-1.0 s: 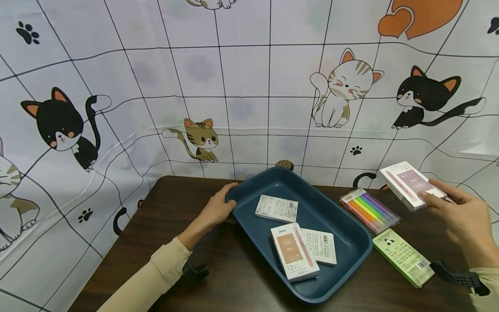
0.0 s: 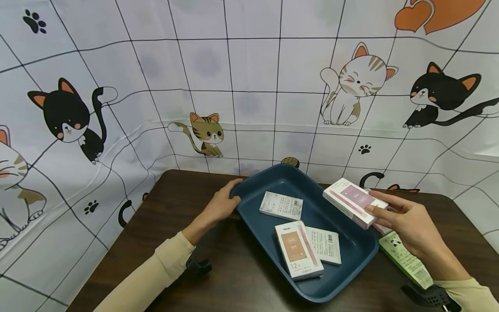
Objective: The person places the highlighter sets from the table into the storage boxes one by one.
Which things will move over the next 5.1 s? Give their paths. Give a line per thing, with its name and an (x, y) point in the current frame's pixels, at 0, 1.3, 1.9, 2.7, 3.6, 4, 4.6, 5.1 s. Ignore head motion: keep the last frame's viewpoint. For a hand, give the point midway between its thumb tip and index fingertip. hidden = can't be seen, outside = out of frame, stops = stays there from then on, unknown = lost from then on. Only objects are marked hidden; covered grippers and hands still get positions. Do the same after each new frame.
white and purple highlighter box: (355, 203) (330, 234) stops
clear pack of rainbow highlighters: (382, 228) (382, 228) (382, 228) (378, 212) (377, 213) (377, 213) (375, 209) (375, 209)
right hand: (364, 200) (341, 220) (366, 208) (376, 210) (380, 214) (379, 215) (378, 212) (382, 208)

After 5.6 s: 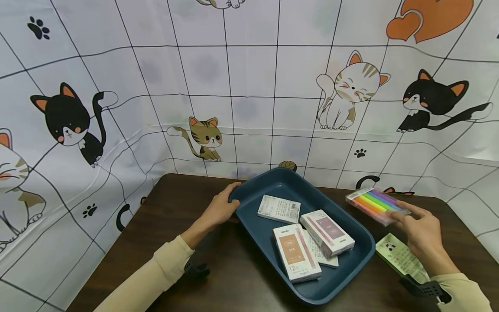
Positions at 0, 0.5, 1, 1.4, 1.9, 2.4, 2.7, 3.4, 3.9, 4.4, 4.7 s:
clear pack of rainbow highlighters: (377, 205) (376, 193) (343, 203) (323, 216) (313, 222) (307, 209) (302, 204) (278, 206) (271, 208) stops
right hand: (387, 205) (389, 195) (358, 199) (337, 211) (326, 217) (319, 203) (313, 196) (286, 194) (284, 193) (300, 183) (314, 181)

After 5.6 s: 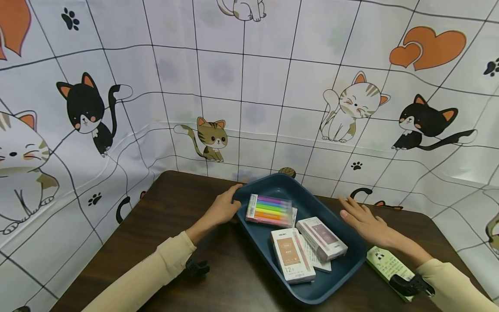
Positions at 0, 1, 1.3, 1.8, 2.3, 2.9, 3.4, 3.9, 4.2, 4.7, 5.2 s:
green highlighter box: (395, 271) (395, 271) (395, 271) (395, 271) (395, 267) (398, 266) (399, 265) (405, 238) (395, 226) (347, 234) hidden
right hand: (336, 205) (381, 233) (397, 248) (405, 267) (404, 277) (405, 274) (402, 263) (413, 238) (404, 224) (360, 227) unknown

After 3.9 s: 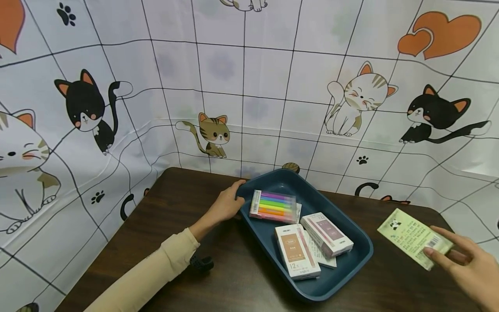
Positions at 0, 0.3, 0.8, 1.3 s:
green highlighter box: (415, 238) (404, 226) (359, 229) hidden
right hand: (422, 234) (412, 221) (366, 224) unknown

